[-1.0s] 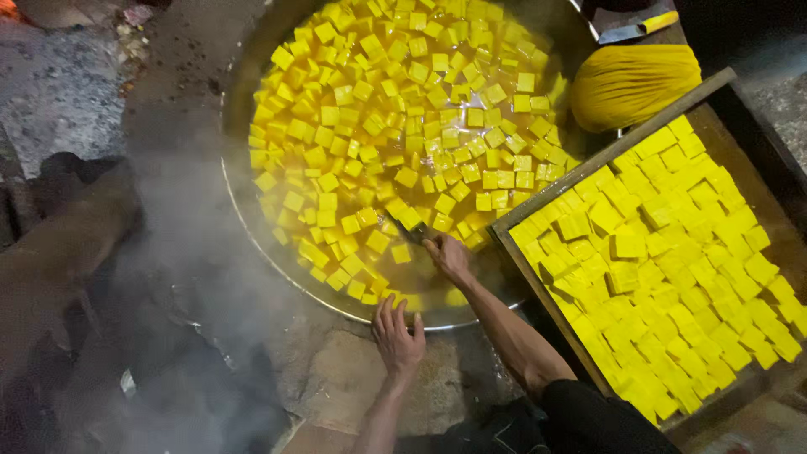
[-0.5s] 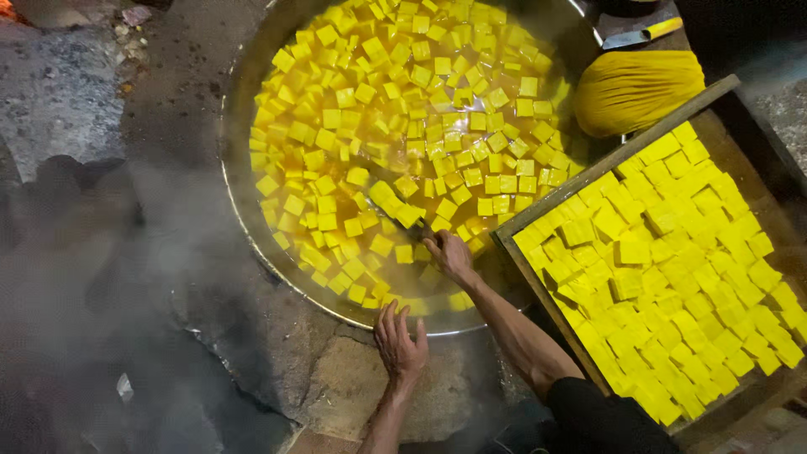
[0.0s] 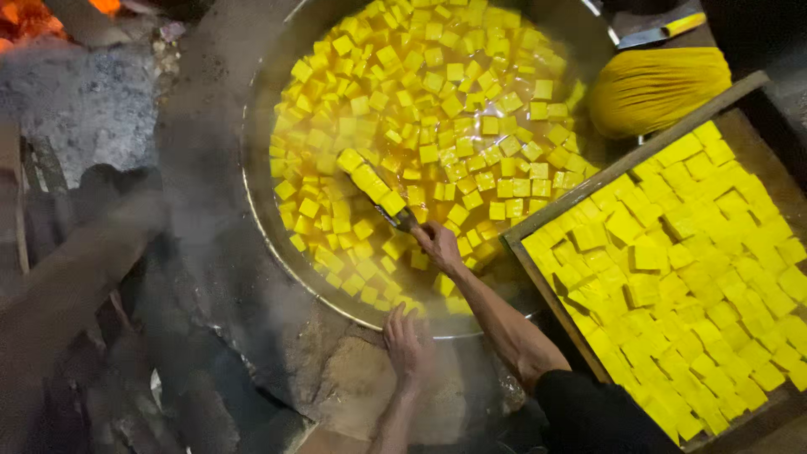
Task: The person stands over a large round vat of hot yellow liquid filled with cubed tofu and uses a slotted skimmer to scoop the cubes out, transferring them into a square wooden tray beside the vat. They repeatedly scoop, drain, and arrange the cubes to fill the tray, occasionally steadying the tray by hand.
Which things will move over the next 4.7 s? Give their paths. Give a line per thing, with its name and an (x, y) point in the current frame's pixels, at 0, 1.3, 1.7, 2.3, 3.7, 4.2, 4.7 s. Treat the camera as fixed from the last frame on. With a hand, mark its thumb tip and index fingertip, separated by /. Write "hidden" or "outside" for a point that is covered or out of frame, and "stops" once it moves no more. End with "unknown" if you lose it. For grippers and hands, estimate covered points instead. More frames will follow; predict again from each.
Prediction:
slotted metal skimmer: (393, 212) outside outside outside outside outside outside
row of yellow tofu cubes: (371, 182) (760, 284) (750, 287) stops
left hand: (425, 326)/(413, 311) (599, 311)/(598, 299) (751, 272)/(758, 255) (743, 260)/(734, 241) (601, 299)/(593, 292) (589, 300)/(571, 296) (481, 282)/(462, 296)
right hand: (410, 227)/(416, 230) outside outside outside outside outside outside

